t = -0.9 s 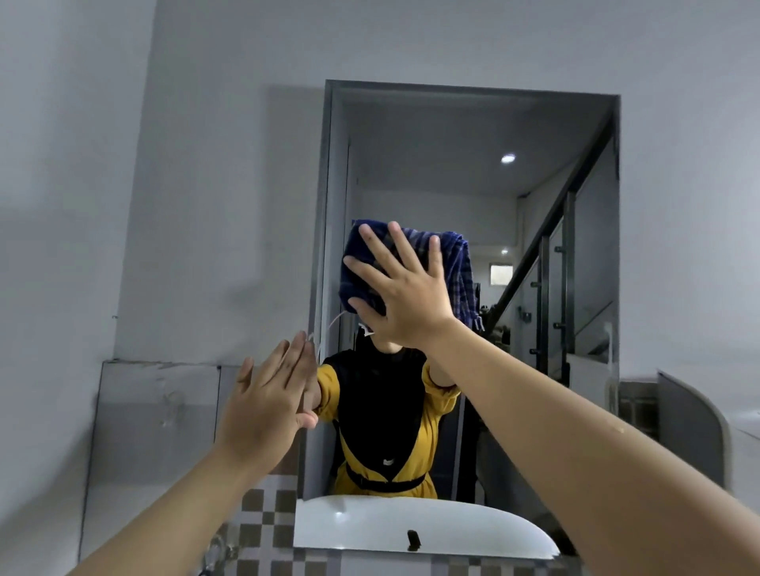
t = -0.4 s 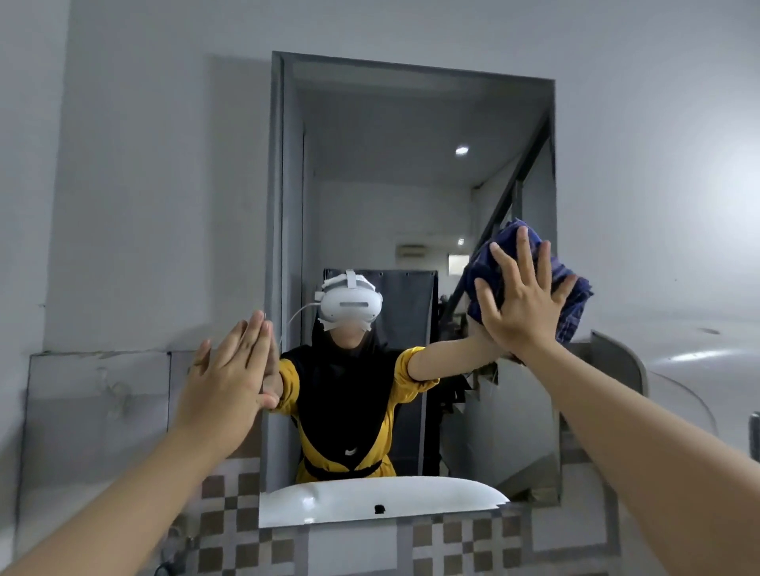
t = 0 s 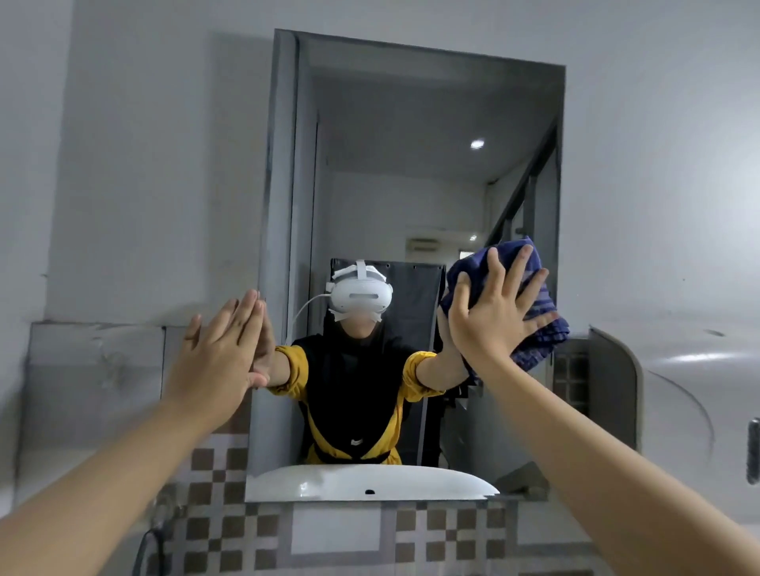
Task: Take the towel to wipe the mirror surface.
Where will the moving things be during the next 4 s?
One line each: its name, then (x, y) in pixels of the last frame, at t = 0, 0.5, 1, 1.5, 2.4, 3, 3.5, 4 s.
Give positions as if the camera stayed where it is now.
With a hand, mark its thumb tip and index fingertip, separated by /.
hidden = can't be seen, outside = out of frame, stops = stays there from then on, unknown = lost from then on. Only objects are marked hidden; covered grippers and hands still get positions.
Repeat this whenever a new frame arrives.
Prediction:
blue plaid towel: (505, 303) (351, 290) (318, 306) (461, 320) (398, 367) (340, 395) (482, 393) (501, 440)
left hand: (286, 359)/(260, 303) (259, 452)/(252, 355) (257, 453)/(247, 370) (254, 457)/(248, 372) (255, 458)/(247, 376) (247, 487)/(231, 407) stops
right hand: (463, 278)/(488, 252) (300, 269)/(316, 241) (263, 322)/(259, 288) (413, 334)/(412, 297) (348, 356)/(365, 324) (289, 414)/(282, 377) (433, 405)/(435, 367) (472, 410)/(500, 386)

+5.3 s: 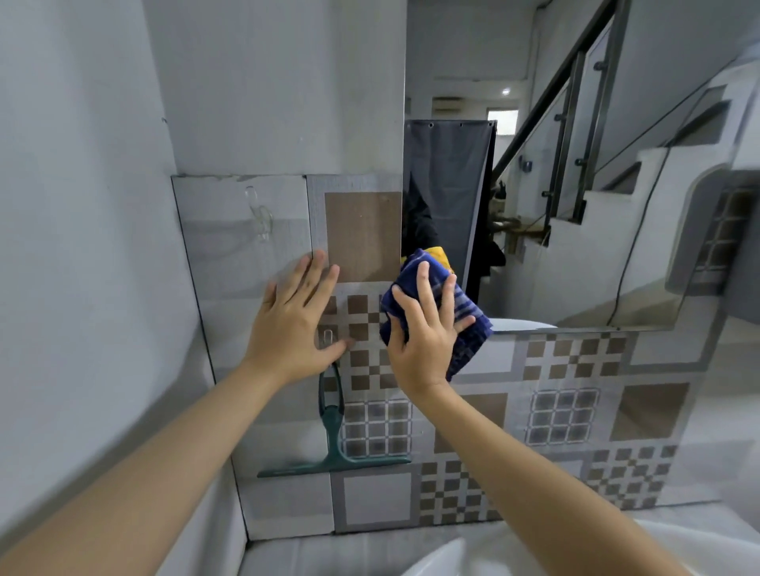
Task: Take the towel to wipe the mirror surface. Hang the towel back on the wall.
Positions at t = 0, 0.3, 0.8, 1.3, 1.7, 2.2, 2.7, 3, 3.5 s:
blue plaid towel: (435, 315) (420, 336) (400, 401) (356, 418) (311, 329) (268, 246) (259, 232) (261, 246) (252, 270)
left hand: (350, 339)/(333, 264) (375, 296)/(375, 272) (367, 337)/(379, 314) (328, 383)/(327, 333) (267, 274)/(265, 251) (198, 189)/(217, 169) (230, 173)/(222, 151) (239, 185)/(229, 162) (225, 214)/(240, 209)
right hand: (398, 312)/(394, 290) (426, 315)/(425, 294) (427, 324)/(396, 318) (362, 354)/(365, 325) (343, 238)/(303, 238) (276, 182)/(261, 166) (275, 165)/(254, 159) (258, 176)/(249, 168) (258, 188)/(255, 189)

